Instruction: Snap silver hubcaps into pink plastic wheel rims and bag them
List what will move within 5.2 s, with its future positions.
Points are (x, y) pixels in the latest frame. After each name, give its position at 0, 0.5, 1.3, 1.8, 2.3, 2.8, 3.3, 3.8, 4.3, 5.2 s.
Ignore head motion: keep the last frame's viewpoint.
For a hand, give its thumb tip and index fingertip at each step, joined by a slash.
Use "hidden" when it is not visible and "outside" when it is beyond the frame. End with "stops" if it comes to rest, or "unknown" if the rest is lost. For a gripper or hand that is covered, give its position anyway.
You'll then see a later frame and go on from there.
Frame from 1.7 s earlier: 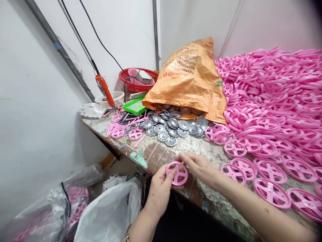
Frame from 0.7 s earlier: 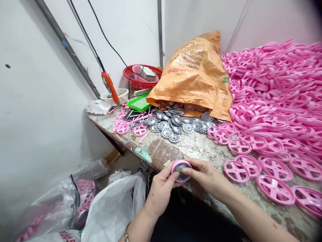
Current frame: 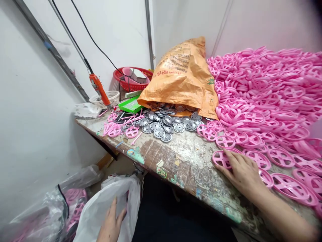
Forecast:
pink wheel rim: (222, 160) (165, 167) (171, 169) (174, 184) (123, 206) (126, 201) stops
silver hubcap: (179, 127) (179, 127) (173, 170) (175, 184) hidden hidden hidden hidden hidden hidden
pink wheel rim: (210, 134) (210, 134) (210, 134) (210, 134) (204, 131) (169, 163) (165, 163) (175, 170) (173, 170) (128, 201)
silver hubcap: hidden hidden (186, 128) (186, 128) (186, 128) (186, 128) (189, 126) (176, 172) (172, 171) hidden
left hand: (126, 204)/(123, 197) (165, 164)/(167, 158) (170, 172)/(171, 161) (171, 179)/(175, 169) (125, 202)/(124, 198) (169, 160)/(172, 159) (164, 162)/(168, 159) (173, 172)/(176, 160) (169, 171)/(173, 163) (130, 195)/(130, 190)
right hand: (218, 162)/(223, 147) (176, 139)/(175, 133) (173, 170)/(168, 160) (173, 171)/(177, 185) (208, 135)/(210, 129) (173, 151)/(174, 152) (190, 124)/(189, 128) (175, 164)/(169, 165) (178, 169)/(173, 170) (196, 135)/(199, 130)

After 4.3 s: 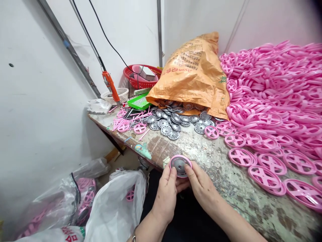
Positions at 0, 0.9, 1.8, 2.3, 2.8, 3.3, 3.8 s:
pink wheel rim: (180, 166) (134, 192) hidden hidden hidden hidden hidden
pink wheel rim: (212, 132) (210, 132) (176, 151) (184, 167) (189, 172) (159, 178) hidden
silver hubcap: (200, 128) (200, 128) (191, 151) (184, 168) (189, 175) (158, 178) hidden
left hand: (175, 167)/(180, 160) (136, 187)/(136, 183) (173, 159)/(177, 157) (181, 169)/(177, 154) (182, 172)/(182, 160) (150, 177)/(151, 172) unknown
right hand: (185, 165)/(180, 167) (203, 134)/(207, 129) unknown

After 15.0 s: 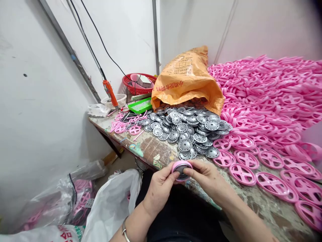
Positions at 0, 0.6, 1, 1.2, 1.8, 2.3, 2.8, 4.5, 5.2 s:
pink wheel rim: (182, 169) (178, 189) (119, 206) (129, 194) (129, 194) (129, 194) hidden hidden hidden
silver hubcap: (182, 172) (172, 196) (117, 206) hidden hidden hidden hidden hidden hidden
pink wheel rim: (223, 159) (223, 159) (223, 159) (223, 159) (219, 157) (193, 172) (190, 171) (130, 196) hidden
pink wheel rim: hidden hidden hidden hidden hidden (223, 154) hidden (222, 154) (175, 164)
left hand: (178, 174)/(181, 163) (167, 187)/(174, 189) (117, 202)/(121, 201) (118, 199)/(115, 196) (158, 188)/(162, 180) (193, 171)/(194, 162) (192, 167)/(193, 164) (139, 180)/(139, 176) (175, 165)/(177, 161)
right hand: (182, 169)/(177, 166) (169, 190)/(170, 188) (163, 195)/(160, 193) (177, 173)/(173, 174) (215, 159)/(222, 147) (192, 176)/(195, 158) (207, 155)/(210, 148) (213, 156)/(220, 148) (196, 156)/(194, 148)

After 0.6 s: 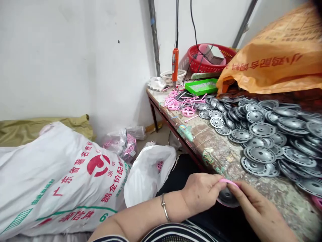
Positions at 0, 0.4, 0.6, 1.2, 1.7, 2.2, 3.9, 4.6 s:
pink wheel rim: (229, 192) (157, 167) (165, 162) (165, 162) (165, 162) hidden hidden hidden
silver hubcap: (228, 196) (158, 166) hidden hidden hidden hidden hidden hidden
pink wheel rim: outside outside outside outside (268, 188) (261, 183) (171, 166) hidden
pink wheel rim: hidden hidden hidden hidden outside hidden outside (259, 168)
silver hubcap: hidden hidden hidden hidden hidden hidden (269, 163) (276, 168)
left hand: (227, 184)/(232, 191) (159, 164)/(161, 165) (159, 161)/(155, 158) (206, 177)/(214, 172) (290, 192)/(287, 179) (280, 184)/(278, 180) (184, 158)/(183, 154) (245, 166)/(245, 162)
right hand: (228, 188)/(222, 185) (215, 187)/(206, 182) (246, 177)/(234, 175) outside (271, 193)/(288, 175) (300, 179)/(315, 174) outside (282, 172)/(281, 160)

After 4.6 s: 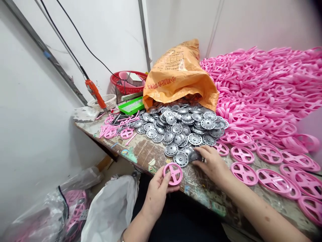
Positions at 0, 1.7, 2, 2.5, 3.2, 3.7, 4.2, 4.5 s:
pink wheel rim: (220, 149) (218, 149) (199, 167) (165, 175) (179, 183) (174, 197) (141, 207) (122, 212)
silver hubcap: (181, 159) (181, 159) (181, 159) (176, 157) (180, 184) (173, 197) hidden hidden
pink wheel rim: (242, 155) (242, 155) (242, 155) (242, 155) (242, 155) (242, 155) (236, 152) (216, 153)
right hand: (195, 158)/(192, 149) (219, 150)/(221, 153) (205, 170)/(206, 177) (181, 160)/(178, 156) (182, 180)/(178, 178) (188, 178)/(184, 183) (235, 150)/(241, 148) (220, 151)/(217, 153)

